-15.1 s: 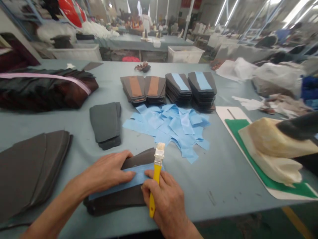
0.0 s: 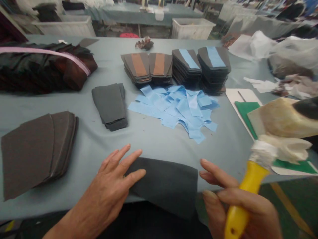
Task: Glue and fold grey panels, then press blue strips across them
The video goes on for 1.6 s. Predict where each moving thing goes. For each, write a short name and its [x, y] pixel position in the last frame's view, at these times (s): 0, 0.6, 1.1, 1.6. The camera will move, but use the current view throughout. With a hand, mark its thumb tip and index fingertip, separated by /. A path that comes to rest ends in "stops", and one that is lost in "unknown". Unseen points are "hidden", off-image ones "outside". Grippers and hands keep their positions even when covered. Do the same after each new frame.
yellow-handled glue brush: [251, 183] [210, 155] [182, 157] hidden
dark grey fabric panel: [161, 184] [153, 171] [137, 162] [130, 168]
left hand: [120, 181]/[145, 175] [138, 175]/[139, 158] [126, 171]/[122, 157] [118, 176]/[118, 163]
right hand: [203, 189]/[214, 202] [177, 164]/[185, 167] [162, 172]/[165, 175] unknown

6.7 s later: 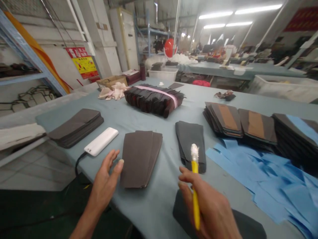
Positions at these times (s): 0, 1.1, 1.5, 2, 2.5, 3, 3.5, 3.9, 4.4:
yellow-handled glue brush: [195, 181] [160, 153] [171, 153] [160, 158] [159, 161] [189, 141] [177, 159] [172, 173] [170, 164]
right hand: [184, 190]/[182, 185] [146, 159]/[153, 158] [157, 156]/[163, 152] [151, 155]/[157, 151] [148, 160]/[154, 155] [196, 136]/[186, 137] [176, 144]/[178, 159] [171, 159]/[170, 176] [166, 151]/[168, 169]

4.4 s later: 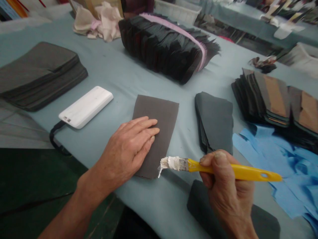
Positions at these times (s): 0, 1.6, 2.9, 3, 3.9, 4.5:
yellow-handled glue brush: [216, 169] hidden [215, 98] [215, 92] [204, 135] [159, 160]
left hand: [152, 138]/[160, 132] [151, 139]/[159, 132] [146, 142]/[157, 132] [145, 143]/[157, 133] [182, 183]/[173, 152] [188, 186]/[185, 151]

